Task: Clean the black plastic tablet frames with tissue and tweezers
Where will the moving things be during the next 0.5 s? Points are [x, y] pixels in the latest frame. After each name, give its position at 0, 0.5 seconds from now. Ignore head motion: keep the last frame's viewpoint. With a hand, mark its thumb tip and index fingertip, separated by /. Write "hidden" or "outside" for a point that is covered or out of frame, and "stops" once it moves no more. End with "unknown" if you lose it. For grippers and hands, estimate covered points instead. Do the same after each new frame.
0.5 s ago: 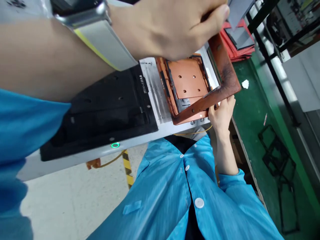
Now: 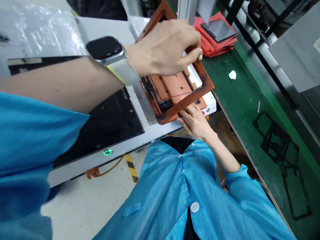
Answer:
orange hinged jig lid: [175, 67] [168, 85]
left hand: [198, 51]/[196, 54] [204, 88]/[199, 86]
right hand: [178, 121]/[174, 111] [208, 121]/[201, 126]

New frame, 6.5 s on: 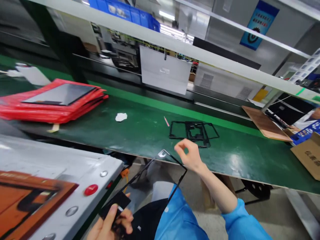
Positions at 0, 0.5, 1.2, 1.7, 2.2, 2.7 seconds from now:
black plastic tablet frame: [162, 185] [144, 190] [141, 182] [144, 176] [143, 177] [143, 180]
black plastic tablet frame: hidden hidden [197, 135] [197, 135] [183, 148] [196, 131]
right hand: [172, 147]/[173, 151] [167, 128]/[171, 130] [149, 132]/[147, 136] [185, 133]/[188, 131] [189, 167]/[191, 159] [191, 136]/[193, 138]

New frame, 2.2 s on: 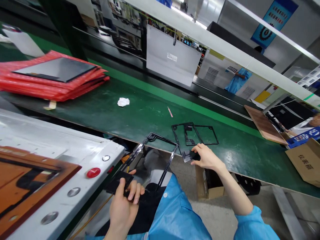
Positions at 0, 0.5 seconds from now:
black plastic tablet frame: [185, 141] [201, 125]
right hand: [190, 159]/[192, 152] [195, 130]/[196, 132]

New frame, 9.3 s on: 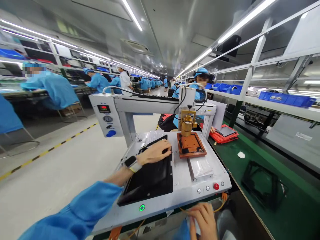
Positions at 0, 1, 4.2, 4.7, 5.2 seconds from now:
black hinged jig lid: [149, 170] [107, 165] hidden [163, 167] [122, 160]
black plastic tablet frame: hidden [151, 167] outside outside hidden
black plastic tablet frame: hidden hidden [256, 183] [238, 165] [150, 173]
left hand: [174, 153]/[170, 151] [129, 134]/[128, 137] unknown
right hand: [185, 212]/[180, 211] [157, 191]/[157, 191] [248, 196]/[253, 194] [234, 191]/[232, 187] [154, 191]/[150, 192]

